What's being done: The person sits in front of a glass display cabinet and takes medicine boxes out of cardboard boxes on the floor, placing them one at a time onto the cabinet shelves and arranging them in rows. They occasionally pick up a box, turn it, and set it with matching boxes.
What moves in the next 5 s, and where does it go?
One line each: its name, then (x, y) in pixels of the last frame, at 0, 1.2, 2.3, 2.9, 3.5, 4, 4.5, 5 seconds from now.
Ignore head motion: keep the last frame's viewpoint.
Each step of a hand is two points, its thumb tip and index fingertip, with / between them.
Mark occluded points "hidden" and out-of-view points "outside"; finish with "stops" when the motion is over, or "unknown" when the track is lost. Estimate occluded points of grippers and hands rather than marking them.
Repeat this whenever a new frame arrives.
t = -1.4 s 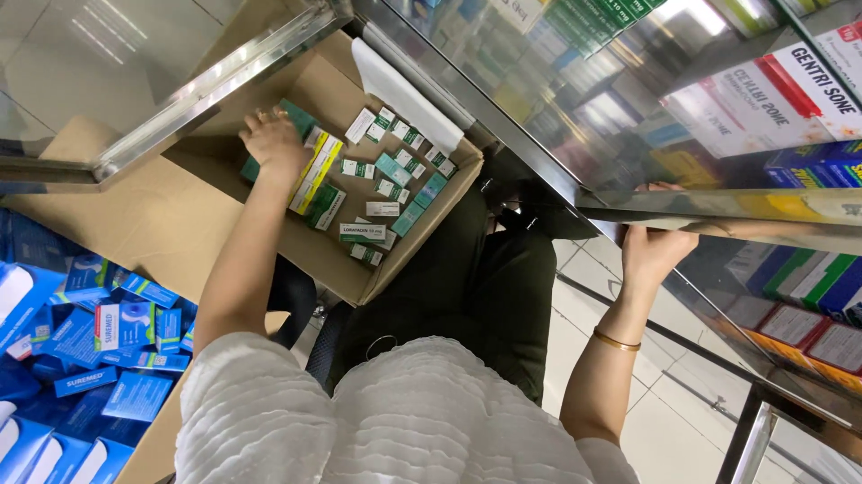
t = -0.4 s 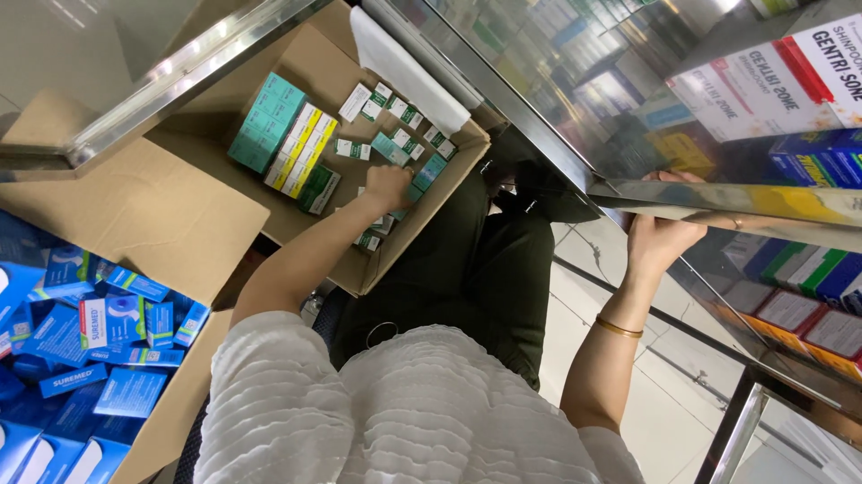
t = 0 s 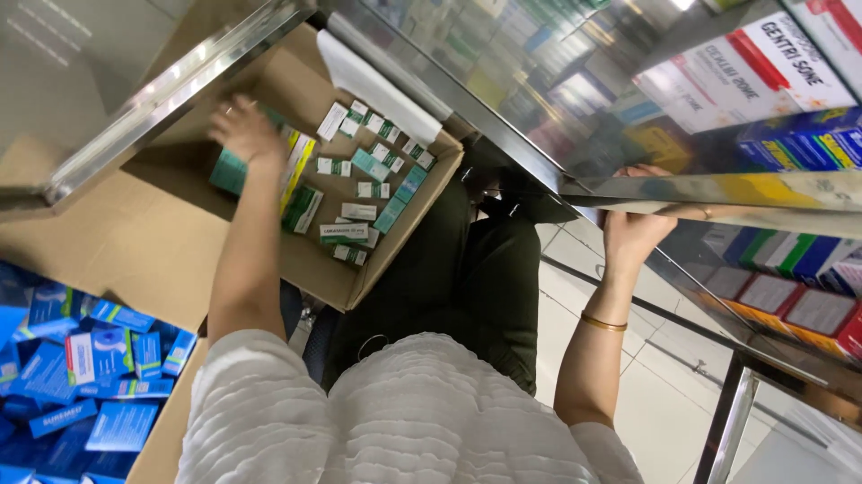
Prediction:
green and white Loratadin box: (343, 231) (344, 227) (500, 108) (612, 70) hidden hidden hidden hidden
left hand: (265, 118)/(239, 95) (359, 236)/(359, 205) (440, 75)/(468, 110) (522, 99)/(542, 48) unknown
right hand: (623, 175)/(631, 175) (620, 172)/(630, 171) (624, 181)/(641, 169) (615, 179)/(632, 175) (614, 180)/(632, 171) (626, 173)/(635, 164) (618, 161)/(630, 156) (618, 156)/(627, 152)

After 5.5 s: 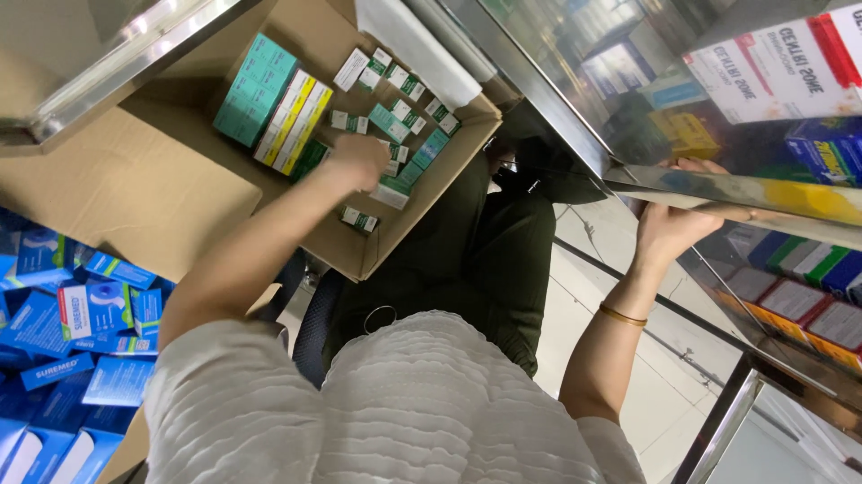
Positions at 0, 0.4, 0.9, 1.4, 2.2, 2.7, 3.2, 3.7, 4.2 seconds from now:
green and white Loratadin box: (389, 192) (495, 89) (624, 54) (590, 55) outside hidden hidden hidden hidden
left hand: (369, 181)/(374, 165) (454, 106)/(471, 76) (625, 34)/outside (575, 40)/outside outside unknown
right hand: (671, 165)/(684, 166) (677, 179)/(686, 179) (673, 188)/(683, 179) (669, 188)/(684, 177) (674, 184)/(689, 177) (674, 186)/(687, 178) (668, 183)/(680, 173) (660, 177)/(674, 167) (655, 193)/(670, 186)

